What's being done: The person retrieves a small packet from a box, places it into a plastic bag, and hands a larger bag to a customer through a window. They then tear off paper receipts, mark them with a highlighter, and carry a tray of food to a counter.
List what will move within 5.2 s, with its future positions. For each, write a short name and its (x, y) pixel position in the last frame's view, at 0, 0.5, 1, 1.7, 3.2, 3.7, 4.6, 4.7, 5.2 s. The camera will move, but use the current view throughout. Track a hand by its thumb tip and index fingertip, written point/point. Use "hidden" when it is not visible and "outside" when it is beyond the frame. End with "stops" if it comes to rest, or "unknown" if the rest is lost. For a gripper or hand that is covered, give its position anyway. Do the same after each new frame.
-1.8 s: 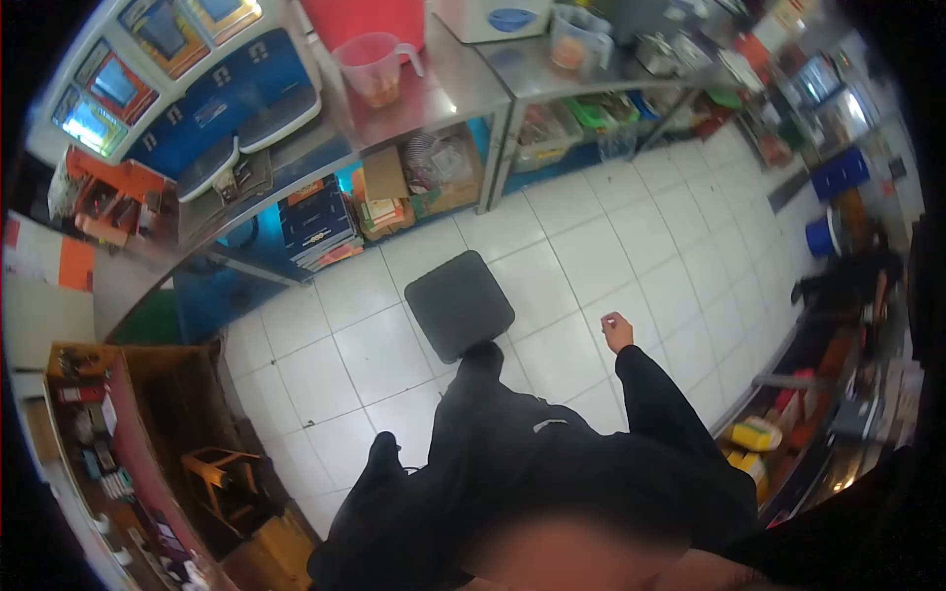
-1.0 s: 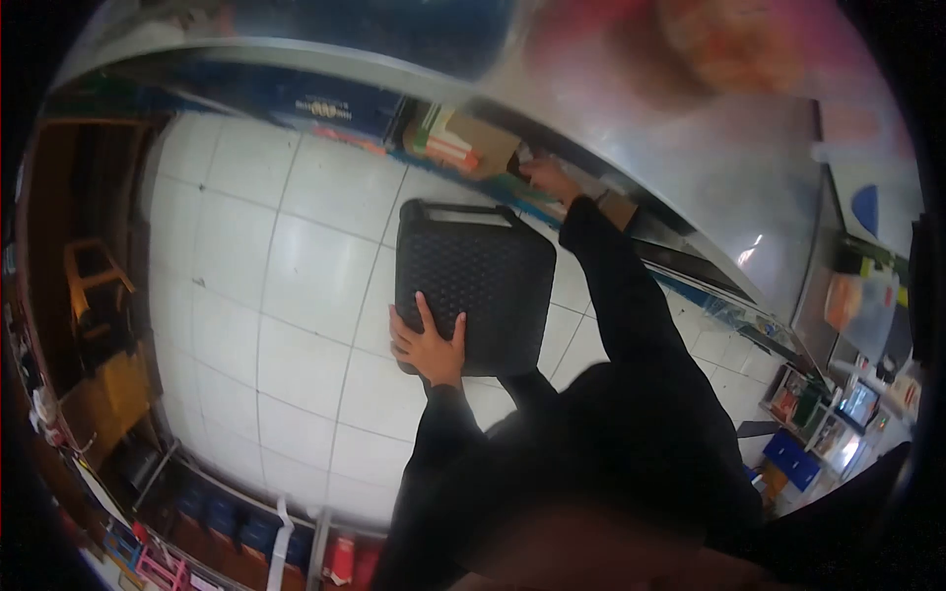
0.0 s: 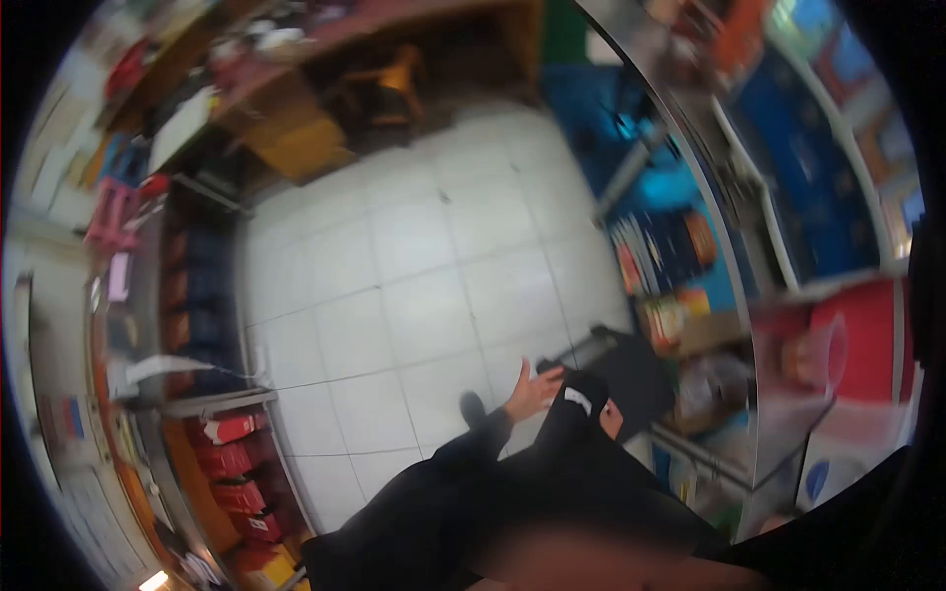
small white and orange packet: (578, 400) (380, 308) (228, 160) (227, 85) hidden (190, 88) (184, 91) (183, 90) (158, 81)
left hand: (530, 363)/(561, 371) (356, 301)/(363, 303) (202, 283)/(211, 283) (161, 134)/(165, 134) (181, 94)/(180, 91) (187, 97)/(186, 94) (161, 90)/(162, 88) (155, 90)/(155, 89) (146, 85)/(148, 86)
right hand: (595, 405)/(595, 394) (369, 314)/(378, 298) (230, 152)/(228, 153) (228, 71)/(229, 80) (204, 76)/(206, 81) (194, 79)/(195, 82) (181, 91)/(181, 84) (182, 90)/(182, 83) (153, 88)/(155, 88)

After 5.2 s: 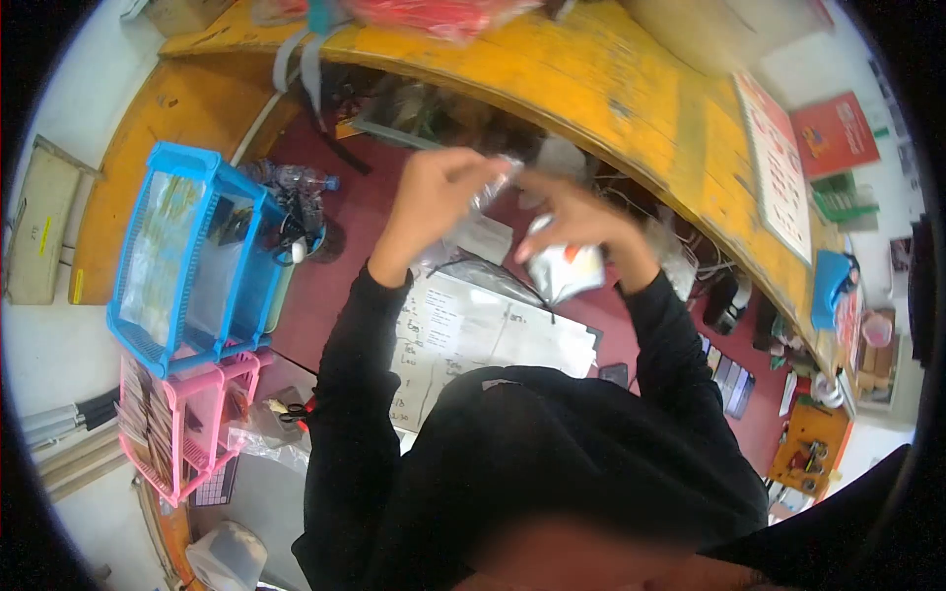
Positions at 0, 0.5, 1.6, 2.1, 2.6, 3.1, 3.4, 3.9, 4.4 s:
small white and orange packet: (565, 266) (685, 474) (655, 547) (655, 562) (644, 571) (644, 569) (655, 571) (637, 545) (638, 551)
small clear plastic bag: (488, 189) (730, 429) (660, 523) (664, 540) (641, 563) (639, 550) (663, 548) (643, 520) (643, 520)
left hand: (489, 160)/(489, 167) (675, 494)/(690, 444) (649, 522)/(657, 517) (651, 539)/(660, 540) (642, 560)/(654, 562) (623, 547)/(644, 541) (644, 545)/(665, 544) (632, 511)/(637, 514) (637, 506)/(640, 498)
right hand: (518, 250)/(505, 209) (715, 436)/(702, 434) (670, 527)/(675, 520) (666, 545)/(671, 541) (645, 558)/(651, 552) (649, 553)/(657, 547) (671, 552)/(678, 548) (660, 526)/(666, 521) (658, 534)/(664, 535)

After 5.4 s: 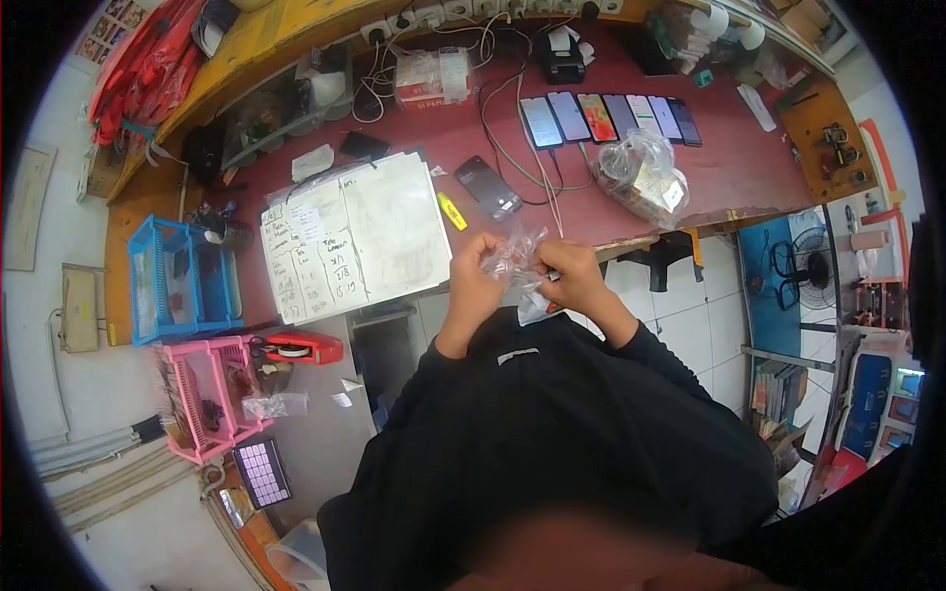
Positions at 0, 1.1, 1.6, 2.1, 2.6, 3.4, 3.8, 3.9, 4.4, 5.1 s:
small white and orange packet: (535, 303) (547, 307) (534, 286) (539, 284) (550, 280) (566, 251) (570, 252) (575, 248) (565, 287) (552, 232)
small clear plastic bag: (516, 257) (499, 251) (504, 226) (506, 222) (519, 233) (529, 216) (529, 215) (545, 213) (501, 228) (545, 218)
left hand: (508, 260)/(503, 253) (478, 228)/(507, 220) (494, 228)/(485, 216) (513, 236)/(510, 222) (521, 231)/(524, 214) (477, 224)/(495, 203) (499, 222)/(495, 216) (515, 240)/(518, 233) (483, 248)/(497, 210) (529, 253)/(550, 214)
right hand: (535, 275)/(540, 265) (529, 277)/(536, 267) (539, 236)/(545, 221) (540, 237)/(547, 227) (553, 232)/(556, 219) (573, 208)/(581, 197) (573, 210)/(576, 202) (586, 202)/(589, 196) (565, 307)/(557, 269) (544, 221)/(550, 214)

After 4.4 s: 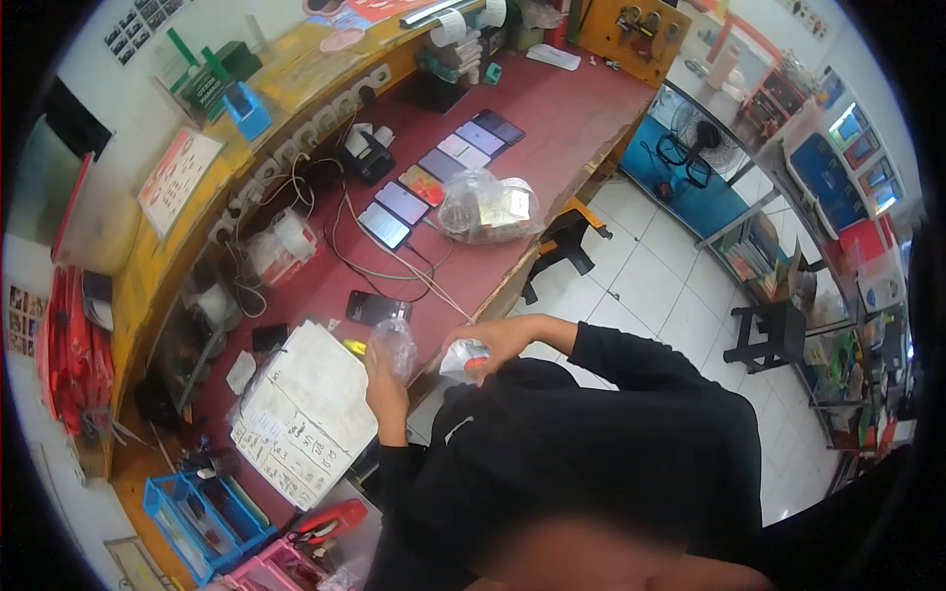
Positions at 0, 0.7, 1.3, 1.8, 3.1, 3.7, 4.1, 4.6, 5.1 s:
small white and orange packet: (464, 361) (430, 323) (396, 337) (379, 357) (418, 353) (424, 383) (396, 411) (403, 416) (394, 405)
small clear plastic bag: (392, 347) (413, 320) (396, 337) (378, 355) (414, 346) (423, 383) (391, 418) (395, 415) (376, 408)
left hand: (390, 371)/(378, 337) (420, 355)/(408, 319) (424, 357)/(383, 328) (418, 372)/(394, 326) (423, 363)/(409, 339) (408, 395)/(412, 399) (372, 413)/(377, 390) (382, 416)/(381, 409) (324, 409)/(343, 408)
right hand: (475, 376)/(449, 352) (416, 321)/(419, 310) (410, 330)/(405, 304) (416, 352)/(402, 336) (432, 352)/(421, 330) (463, 388)/(459, 385) (434, 417)/(422, 420) (412, 437)/(369, 388) (425, 420)/(372, 382)

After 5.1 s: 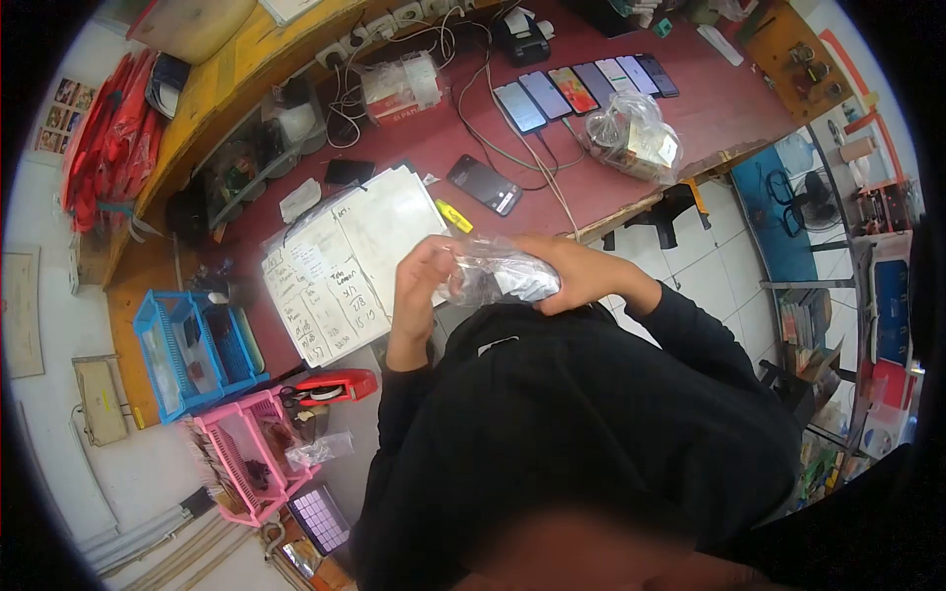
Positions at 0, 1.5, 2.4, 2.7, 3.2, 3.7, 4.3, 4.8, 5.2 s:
small white and orange packet: (523, 278) (675, 174) (516, 429) (468, 494) hidden hidden (421, 523) (471, 450) (637, 245)
small clear plastic bag: (500, 273) (657, 176) (505, 449) (468, 515) (392, 525) (405, 525) (420, 525) (468, 451) (631, 245)
left hand: (443, 250)/(460, 259) (630, 182)/(631, 178) (491, 489)/(494, 485) (454, 563)/(464, 553) (383, 550)/(379, 534) (387, 541)/(383, 527) (403, 547)/(399, 531) (438, 453)/(433, 430) (593, 231)/(588, 214)
right hand: (544, 308)/(502, 243) (696, 192)/(656, 136) (547, 416)/(484, 437) (488, 471)/(445, 498) (295, 437)/(293, 431) (292, 431)/(294, 427) (264, 445)/(264, 439) (447, 333)/(448, 328) (642, 82)/(645, 72)

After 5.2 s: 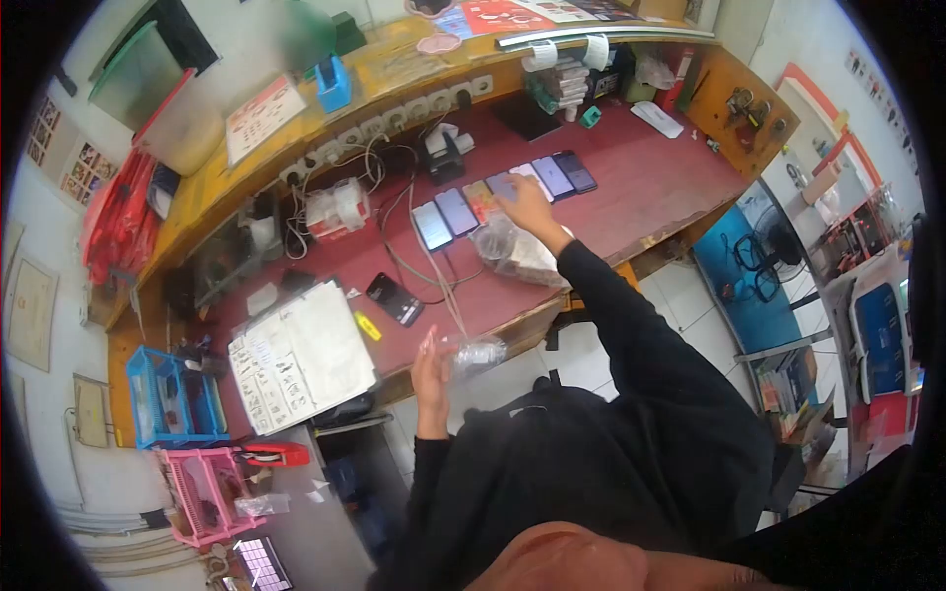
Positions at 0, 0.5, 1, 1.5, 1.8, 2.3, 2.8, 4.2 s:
small white and orange packet: (480, 355) (507, 275) (512, 276) (523, 273) hidden hidden hidden hidden
small clear plastic bag: (475, 355) (504, 273) (510, 274) (521, 271) hidden hidden hidden hidden
left hand: (428, 345)/(434, 330) (494, 224)/(500, 230) (501, 238)/(505, 246) (481, 232)/(487, 232) (473, 236)/(482, 223) (487, 248)/(484, 238) (490, 252)/(493, 242) (481, 253)/(480, 253)
right hand: (501, 195)/(507, 184) (504, 213)/(501, 211) (507, 219)/(501, 215) (518, 209)/(509, 202) (507, 172)/(507, 180) (497, 192)/(493, 191) (495, 209)/(500, 208) (491, 235)/(503, 233)

